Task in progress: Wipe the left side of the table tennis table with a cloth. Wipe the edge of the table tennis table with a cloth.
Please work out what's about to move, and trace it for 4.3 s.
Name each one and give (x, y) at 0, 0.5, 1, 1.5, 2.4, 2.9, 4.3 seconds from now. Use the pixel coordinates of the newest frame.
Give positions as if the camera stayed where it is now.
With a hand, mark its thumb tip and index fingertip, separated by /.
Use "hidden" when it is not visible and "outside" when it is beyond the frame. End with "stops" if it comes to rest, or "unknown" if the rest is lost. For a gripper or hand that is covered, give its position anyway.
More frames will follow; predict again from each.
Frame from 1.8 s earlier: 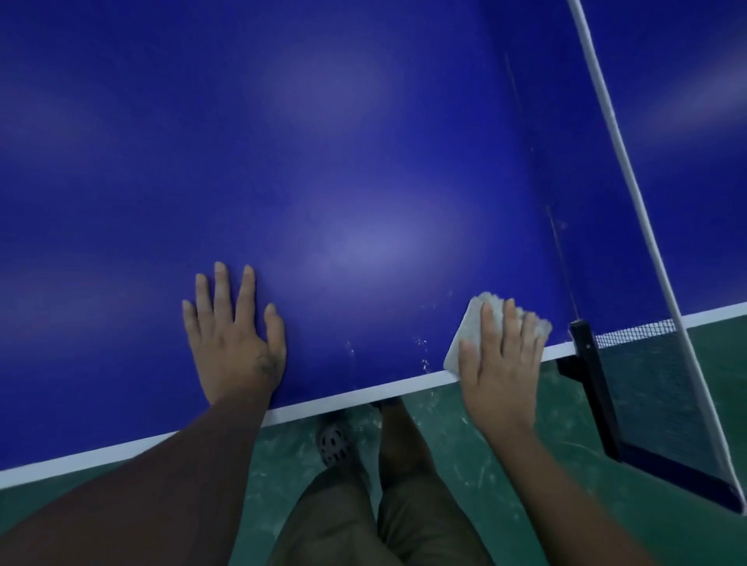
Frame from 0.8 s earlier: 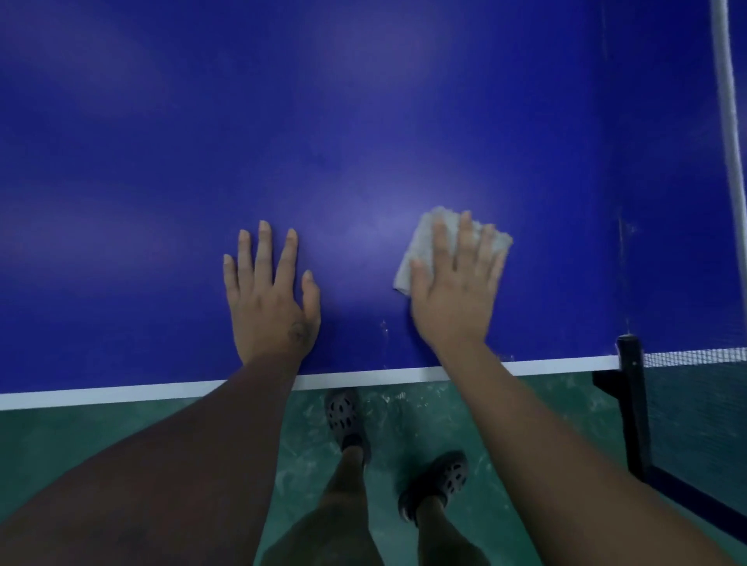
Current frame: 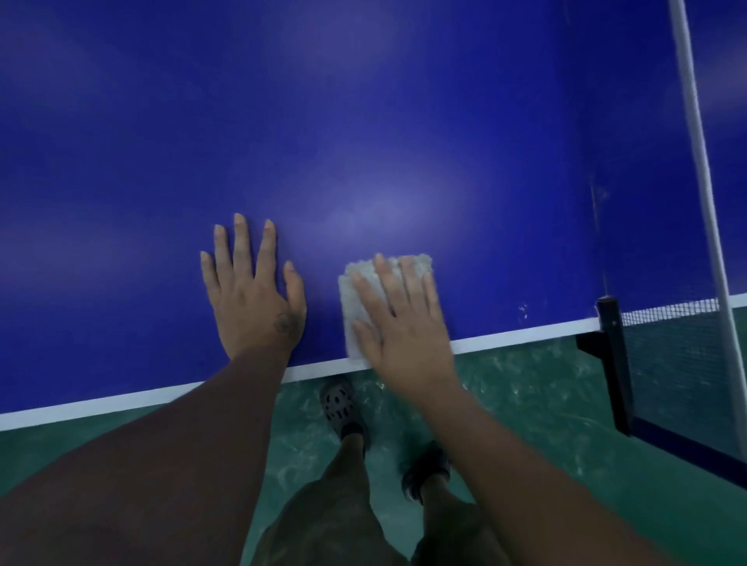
white cleaning cloth: (385, 303) (525, 254) (550, 285) (482, 349) (556, 324) (557, 332) outside
left hand: (280, 261)/(255, 221) (279, 262)/(254, 222) (280, 262)/(256, 222) (288, 277)/(262, 240) (365, 414)/(335, 373) (378, 427)/(351, 380) outside
right hand: (365, 315)/(367, 271) (505, 257)/(528, 227) (531, 285)/(553, 255) (456, 352)/(470, 311) (526, 343)/(540, 297) (536, 354)/(560, 311) outside

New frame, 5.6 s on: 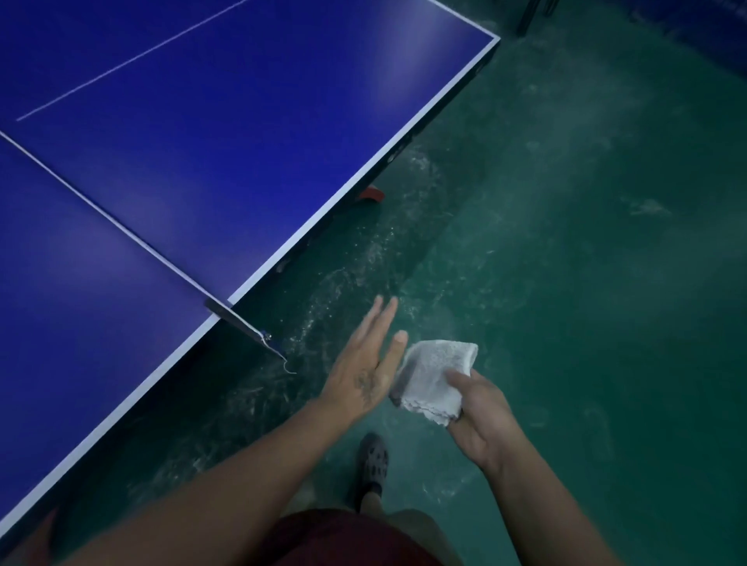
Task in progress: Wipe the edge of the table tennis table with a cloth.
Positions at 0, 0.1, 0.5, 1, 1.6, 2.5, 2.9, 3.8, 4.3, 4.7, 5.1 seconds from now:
white cleaning cloth: (435, 378) (438, 381) (419, 379) (399, 345) (397, 314) (401, 319) (401, 320) (405, 329) (370, 305) (342, 291) (337, 312)
left hand: (407, 334)/(397, 296) (429, 350)/(435, 305) (408, 341)/(394, 305) (392, 346)/(398, 302) (382, 335)/(405, 284) (388, 350)/(402, 285) (386, 350)/(400, 287) (399, 350)/(390, 291) (354, 318)/(359, 273) (335, 291)/(325, 291) (294, 280)/(298, 272)
right hand: (441, 372)/(433, 362) (433, 372)/(420, 363) (434, 376)/(422, 361) (438, 336)/(437, 332) (430, 351)/(433, 323) (416, 375)/(451, 311) (412, 388)/(421, 328) (436, 343)/(426, 338) (383, 323)/(399, 285) (349, 290)/(364, 281) (337, 309)/(354, 314)

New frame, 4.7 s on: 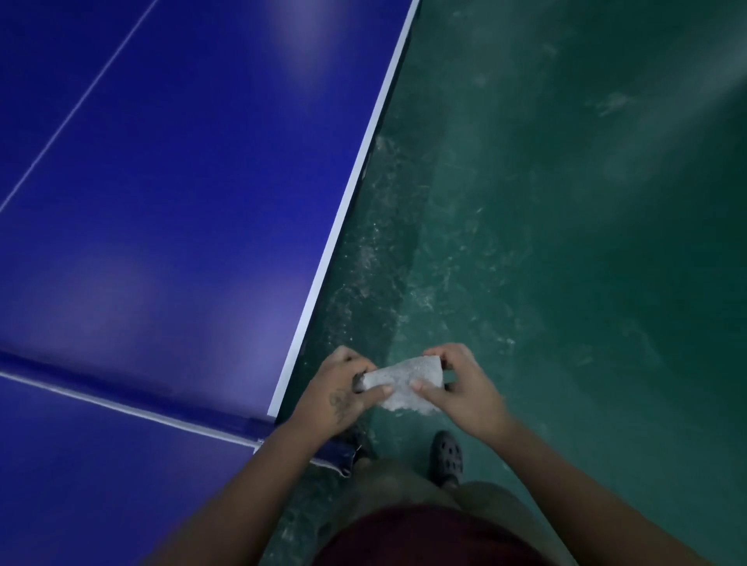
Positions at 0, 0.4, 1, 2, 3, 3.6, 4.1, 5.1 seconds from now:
white cleaning cloth: (403, 384) (397, 394) (273, 351) (266, 397) (291, 372) (299, 336) (305, 316) (324, 255)
left hand: (396, 388)/(380, 385) (333, 374)/(333, 360) (125, 326)/(127, 310) (141, 329)/(148, 313) (264, 298)/(258, 273) (263, 297)/(257, 272) (261, 296)/(256, 273) (295, 220)/(282, 203)
right hand: (411, 382)/(422, 363) (396, 391)/(416, 389) (287, 360)/(271, 339) (295, 397)/(256, 395) (293, 369)/(307, 360) (294, 329)/(315, 327) (298, 302)/(304, 322) (317, 247)/(311, 251)

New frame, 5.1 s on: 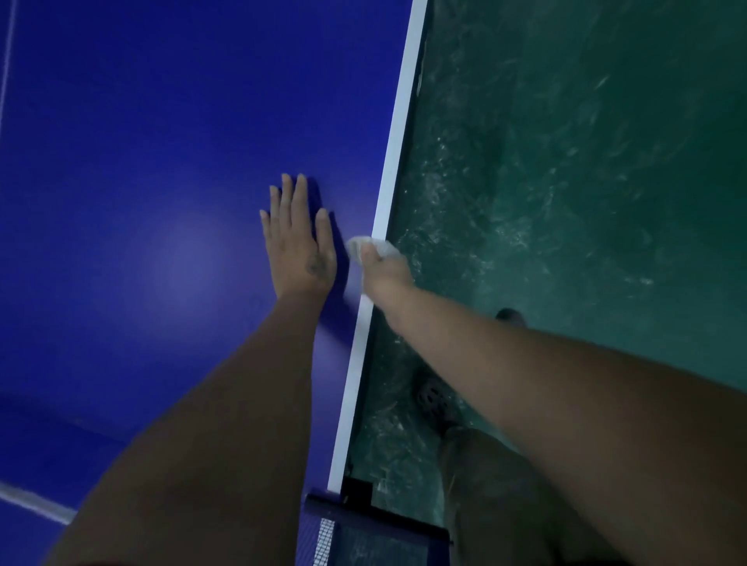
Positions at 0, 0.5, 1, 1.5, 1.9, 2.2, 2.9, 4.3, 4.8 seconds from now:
white cleaning cloth: (372, 250) (378, 226) (381, 223) (393, 143) (406, 58) (400, 120) (418, 4) outside outside
left hand: (316, 207)/(293, 179) (316, 189)/(300, 159) (316, 189)/(300, 159) (317, 191)/(302, 162) (331, 143)/(310, 127) outside outside outside outside
right hand: (359, 242)/(351, 245) (371, 221)/(356, 228) (363, 207)/(377, 227) (382, 127)/(383, 149) (400, 44)/(389, 58) (383, 113)/(382, 138) outside/(427, 27) outside outside

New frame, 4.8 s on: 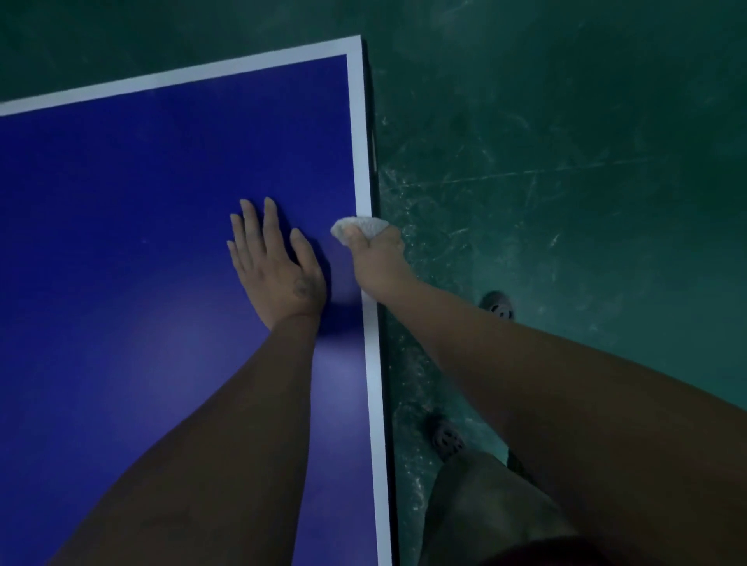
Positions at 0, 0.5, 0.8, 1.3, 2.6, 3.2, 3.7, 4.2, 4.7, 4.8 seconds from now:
white cleaning cloth: (360, 230) (362, 225) (356, 159) (357, 168) (333, 20) (195, 69) (164, 73) (264, 76) (200, 88) (217, 84)
left hand: (287, 231)/(258, 203) (286, 232)/(258, 201) (286, 230)/(257, 200) (288, 231)/(259, 200) (285, 232)/(257, 203) (235, 205)/(197, 217) (225, 207)/(189, 232) (222, 208)/(184, 231) (221, 211)/(190, 237) (223, 212)/(192, 238)
right hand: (341, 217)/(372, 228) (346, 223)/(386, 209) (338, 150)/(353, 160) (338, 159)/(359, 166) (311, 20)/(330, 46) (193, 86)/(209, 76) (169, 92)/(176, 74) (241, 87)/(284, 93) (187, 93)/(210, 95) (199, 80)/(221, 87)

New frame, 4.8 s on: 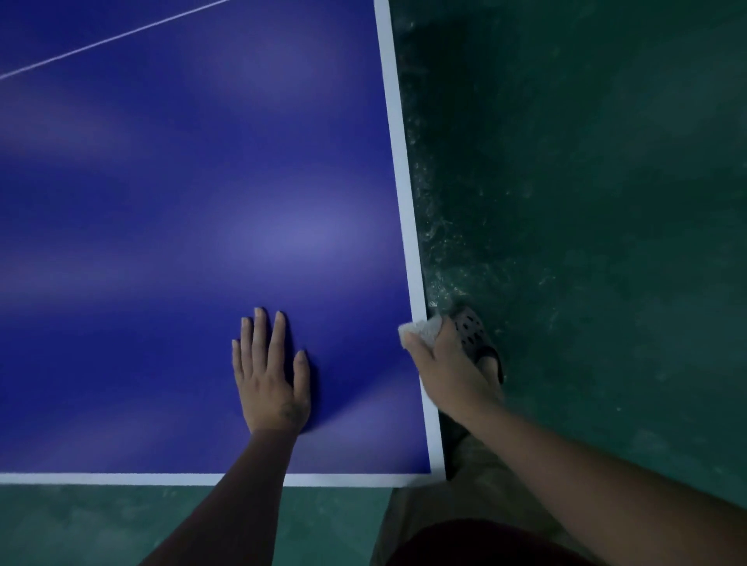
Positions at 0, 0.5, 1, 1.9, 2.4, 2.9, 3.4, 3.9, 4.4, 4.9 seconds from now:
white cleaning cloth: (421, 331) (418, 309) (414, 285) (412, 273) (409, 241) (401, 171) (385, 87) (389, 108) outside outside
left hand: (295, 350)/(271, 316) (296, 349)/(273, 316) (298, 333)/(273, 300) (340, 193)/(300, 170) (338, 194)/(280, 178) (337, 195)/(283, 175) (327, 134)/(287, 117) outside outside outside
right hand: (415, 328)/(430, 318) (405, 311)/(428, 292) (401, 286)/(417, 280) (400, 270)/(415, 272) (394, 234)/(417, 229) (383, 164)/(405, 169) (373, 73)/(392, 96) (374, 97)/(398, 110) outside outside

